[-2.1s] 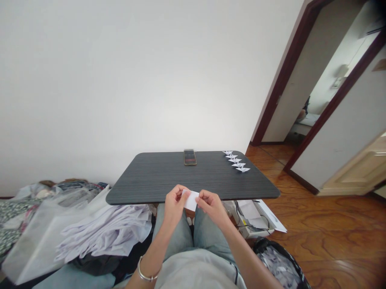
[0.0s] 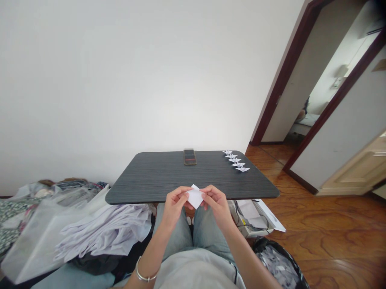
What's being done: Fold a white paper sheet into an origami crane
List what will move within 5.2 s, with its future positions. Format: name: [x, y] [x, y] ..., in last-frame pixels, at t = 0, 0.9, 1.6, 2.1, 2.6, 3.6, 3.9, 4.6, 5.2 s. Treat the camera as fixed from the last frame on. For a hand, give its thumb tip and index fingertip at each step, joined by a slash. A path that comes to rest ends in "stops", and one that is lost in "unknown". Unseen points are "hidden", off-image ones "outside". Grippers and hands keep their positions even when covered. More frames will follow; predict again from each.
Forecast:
folded white paper: [195, 197] [197, 197] [197, 197] [197, 197] [198, 198] [197, 199] [198, 197] [202, 197] [204, 197]
left hand: [191, 193]/[194, 191] [193, 193]/[193, 193] [192, 194]/[190, 195] [193, 195]/[193, 196] [193, 195]/[191, 197] [193, 196]/[192, 197] [194, 195]/[191, 189] [195, 196]/[194, 187] [197, 200]/[196, 189]
right hand: [201, 194]/[200, 194] [201, 192]/[203, 197] [202, 193]/[202, 194] [203, 193]/[202, 195] [205, 192]/[205, 195] [199, 195]/[201, 200] [201, 192]/[201, 189] [206, 190]/[207, 199] [209, 187]/[209, 196]

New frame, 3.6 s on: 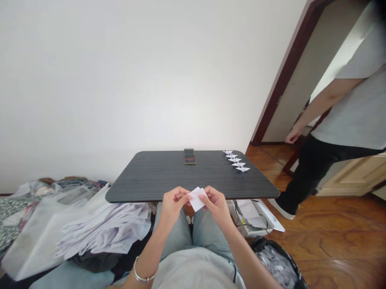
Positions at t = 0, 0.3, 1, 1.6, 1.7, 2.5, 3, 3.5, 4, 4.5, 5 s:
left hand: [193, 195]/[191, 197] [194, 195]/[191, 189] [195, 196]/[194, 187] [197, 200]/[196, 189] [198, 199]/[198, 190] [193, 193]/[192, 197] [195, 192]/[193, 197] [194, 194]/[193, 194] [195, 194]/[195, 193] [194, 191]/[190, 197] [195, 193]/[192, 189]
right hand: [199, 194]/[201, 200] [201, 192]/[201, 189] [206, 189]/[206, 198] [209, 187]/[208, 196] [208, 187]/[208, 197] [194, 200]/[197, 195] [200, 194]/[197, 198] [199, 195]/[199, 198] [199, 195]/[199, 198] [199, 193]/[200, 197] [199, 193]/[204, 186]

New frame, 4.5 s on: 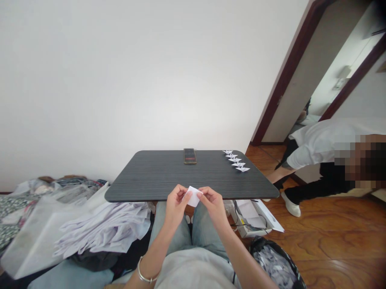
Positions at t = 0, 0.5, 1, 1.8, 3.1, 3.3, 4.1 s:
left hand: [193, 191]/[189, 196] [194, 193]/[191, 189] [186, 187]/[186, 190] [194, 195]/[193, 190] [195, 196]/[192, 194] stops
right hand: [198, 193]/[199, 197] [198, 192]/[203, 186] [198, 193]/[201, 188] [200, 193]/[200, 190] [199, 193]/[199, 196] stops

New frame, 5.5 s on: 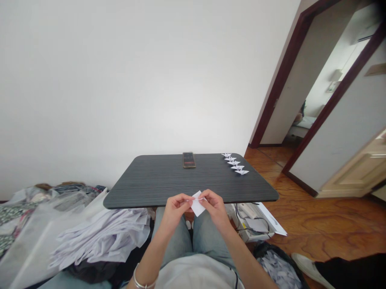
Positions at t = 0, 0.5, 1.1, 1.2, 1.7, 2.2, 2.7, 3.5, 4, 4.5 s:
left hand: [194, 202]/[195, 201] [193, 201]/[195, 200] [192, 201]/[194, 199] [191, 199]/[193, 198] [192, 200]/[196, 199] [191, 201]/[197, 202] [193, 200]/[193, 196] [192, 198]/[192, 198] [188, 196]/[192, 196] [191, 197]/[192, 196]

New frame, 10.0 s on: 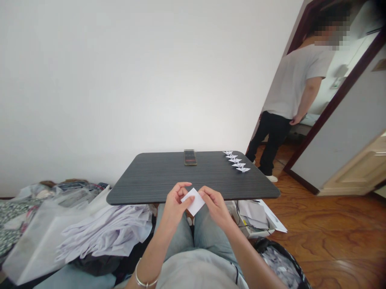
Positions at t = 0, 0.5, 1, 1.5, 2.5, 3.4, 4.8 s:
left hand: [196, 195]/[191, 186] [197, 195]/[192, 184] [191, 196]/[187, 185] [185, 191]/[184, 183] [191, 195]/[189, 185] [191, 196]/[187, 184] [196, 197]/[190, 182]

